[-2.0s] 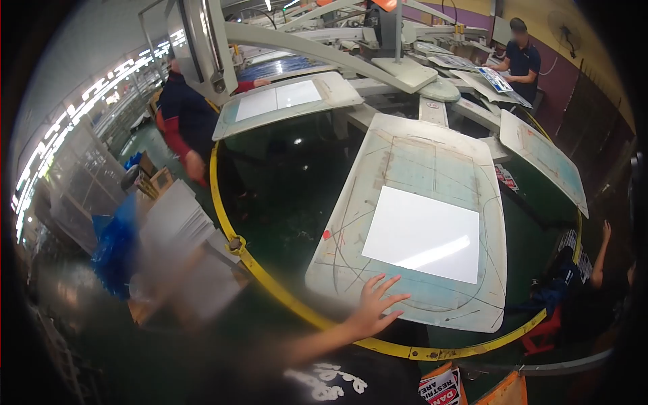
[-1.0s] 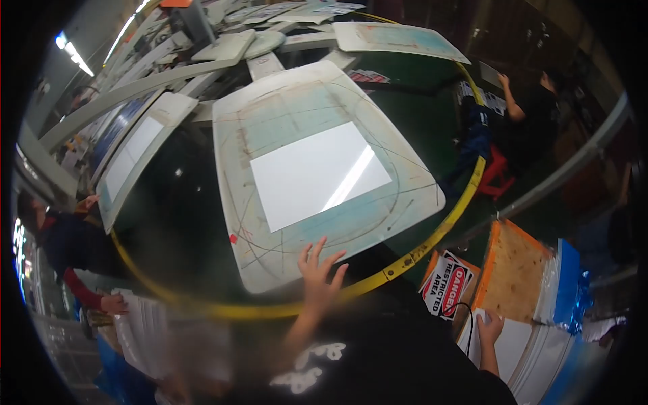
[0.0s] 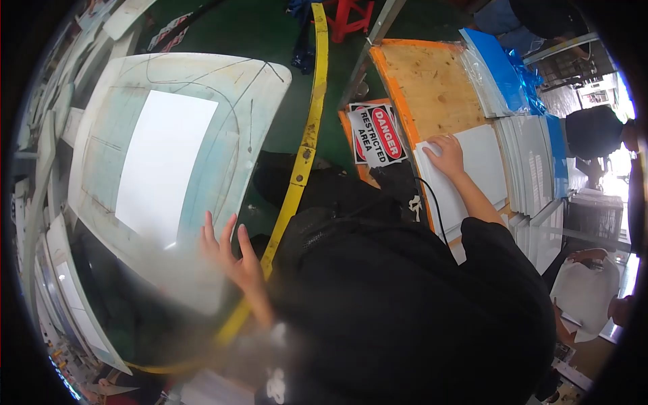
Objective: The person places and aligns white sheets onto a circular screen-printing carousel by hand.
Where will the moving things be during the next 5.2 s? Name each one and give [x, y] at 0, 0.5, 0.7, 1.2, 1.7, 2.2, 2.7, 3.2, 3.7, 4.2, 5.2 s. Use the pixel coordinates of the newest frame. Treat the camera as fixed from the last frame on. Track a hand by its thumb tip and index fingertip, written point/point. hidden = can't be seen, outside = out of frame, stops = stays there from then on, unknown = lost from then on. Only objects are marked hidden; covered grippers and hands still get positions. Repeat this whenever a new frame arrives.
glossy white sheet: [470, 174] [470, 174] [466, 173] [468, 170] [494, 111] [440, 81] [418, 81] [458, 109] [486, 84] [471, 58] [408, 96]
glossy white sheet: hidden hidden hidden hidden hidden hidden hidden [453, 142] [519, 119] [463, 88] [429, 75]
right hand: [427, 149]/[431, 141] [427, 150]/[428, 142] [426, 150]/[427, 141] [432, 133]/[433, 132] [540, 57]/[523, 57] unknown

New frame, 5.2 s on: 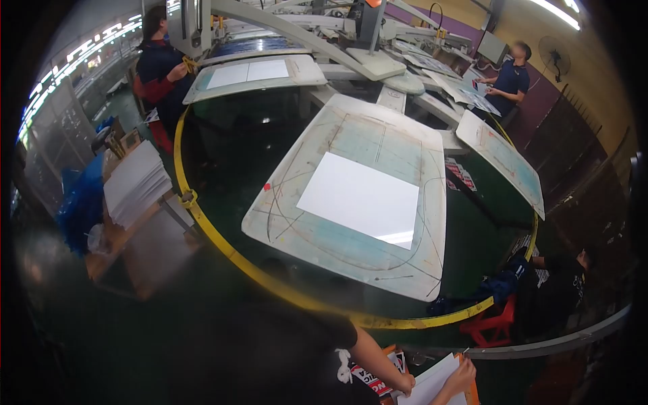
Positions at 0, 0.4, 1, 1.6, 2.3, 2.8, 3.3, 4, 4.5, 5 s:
glossy white sheet: [429, 385] hidden hidden [540, 278] [559, 302] [533, 249] [500, 243] [418, 239] [390, 249] [363, 227]
glossy white sheet: [451, 393] hidden hidden hidden [438, 390] stops

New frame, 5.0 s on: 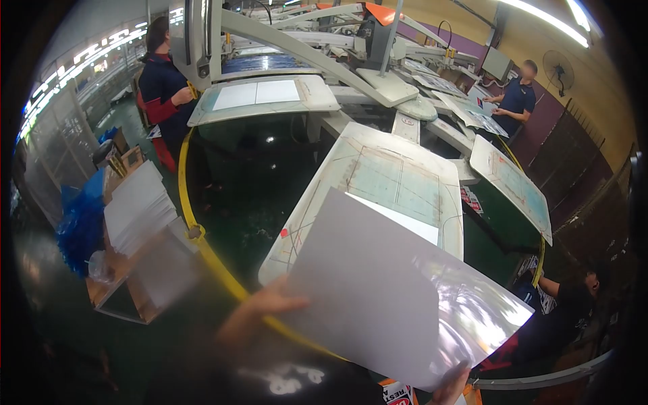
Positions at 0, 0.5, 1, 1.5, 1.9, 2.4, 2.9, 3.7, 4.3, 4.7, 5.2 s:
glossy white sheet: [395, 294] [385, 309] [363, 337] [359, 385] [359, 384] [357, 377] [371, 371] [398, 308] [388, 272] [386, 242] [380, 244]
left hand: [306, 301]/[311, 278] [288, 308]/[303, 292] [262, 318]/[273, 308] [310, 343]/[321, 330] [303, 335]/[306, 323] [307, 337]/[311, 323] [304, 329]/[310, 330] [343, 316]/[334, 298] [339, 286]/[341, 248] [335, 254]/[336, 223] [332, 254]/[334, 223]
right hand: [440, 369]/[448, 356] [437, 362]/[444, 348] [419, 403]/[435, 372] [428, 391]/[437, 377] [420, 376]/[432, 358] [425, 367]/[437, 349] [436, 363]/[451, 350] [430, 359]/[448, 354] [422, 316]/[447, 314] [416, 278]/[445, 281] [411, 278]/[440, 279]

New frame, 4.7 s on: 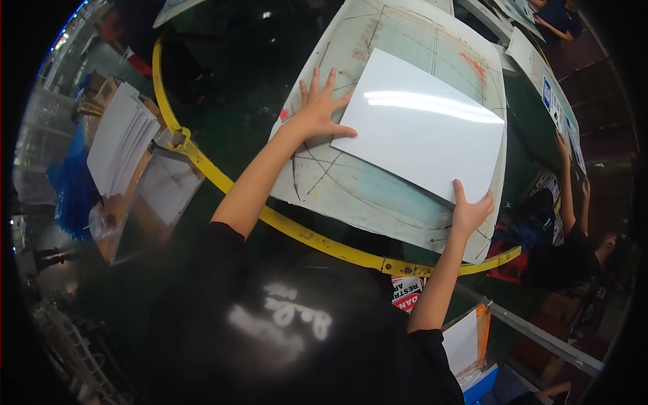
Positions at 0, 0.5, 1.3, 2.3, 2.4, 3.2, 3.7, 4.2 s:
glossy white sheet: [423, 127] [414, 127] [410, 123] [416, 124] [416, 126] [426, 142] stops
left hand: [354, 139]/[353, 95] [350, 138]/[351, 96] [352, 136]/[348, 96] [351, 133]/[348, 99] [352, 133]/[347, 99] [355, 145]/[357, 101] [359, 257]/[367, 249] [454, 334]/[441, 322]
right hand: [457, 181]/[489, 191] [450, 178]/[483, 185] [450, 172]/[481, 179] [449, 173]/[478, 180] [449, 174]/[478, 180] [459, 236]/[475, 224] [436, 338]/[452, 341] [458, 345]/[465, 349]

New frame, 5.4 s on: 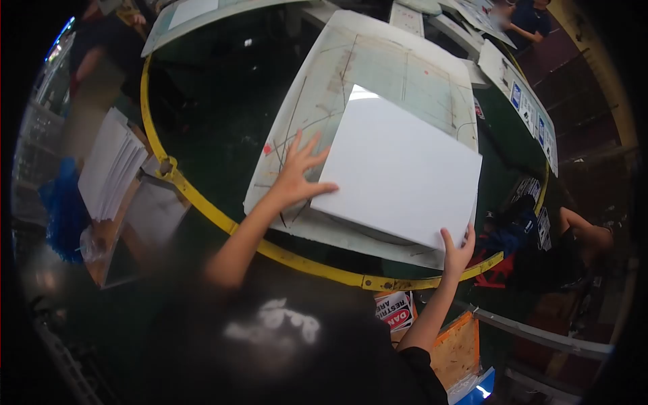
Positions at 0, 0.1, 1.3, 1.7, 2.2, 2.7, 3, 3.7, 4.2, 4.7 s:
glossy white sheet: [400, 170] [396, 161] [379, 146] [375, 145] [375, 146] [374, 148] [384, 148] [406, 187] stops
left hand: [334, 190]/[331, 151] [331, 179]/[328, 141] [323, 160]/[318, 129] [323, 159]/[318, 128] [323, 159]/[318, 134] [322, 156]/[315, 137] [321, 158]/[314, 139] [334, 267]/[343, 254] [374, 284]/[386, 276] [395, 320]/[411, 316]
right hand: [444, 231]/[467, 224] [440, 218]/[466, 210] [422, 191]/[451, 187] [422, 191]/[450, 186] [422, 194]/[450, 189] [419, 192]/[449, 187] [419, 196]/[438, 182] [397, 368]/[414, 365] [403, 374]/[409, 373] [474, 386]/[467, 392]

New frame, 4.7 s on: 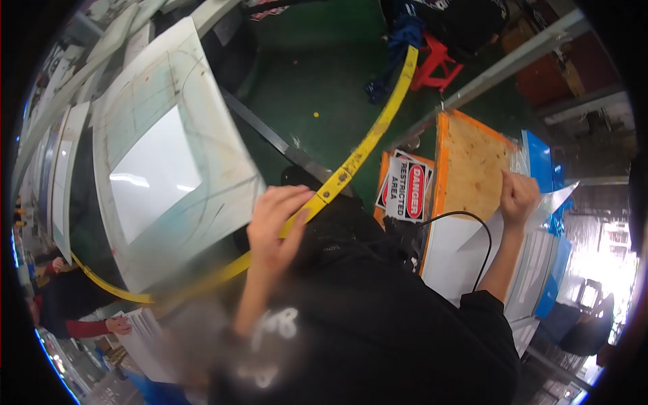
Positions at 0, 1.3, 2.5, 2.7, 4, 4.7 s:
glossy white sheet: [526, 211] [201, 112] [180, 133] [179, 134] [185, 129] [206, 114]
left hand: [306, 214]/[309, 196] [188, 168]/[169, 158] [186, 181]/[165, 173] [185, 182]/[166, 174] [184, 183]/[167, 175] [286, 220]/[272, 196]
right hand: [502, 171]/[506, 182] [290, 79]/[310, 56] [252, 100]/[270, 71] [250, 100]/[269, 70] [253, 100]/[262, 74] [439, 233]/[453, 217]

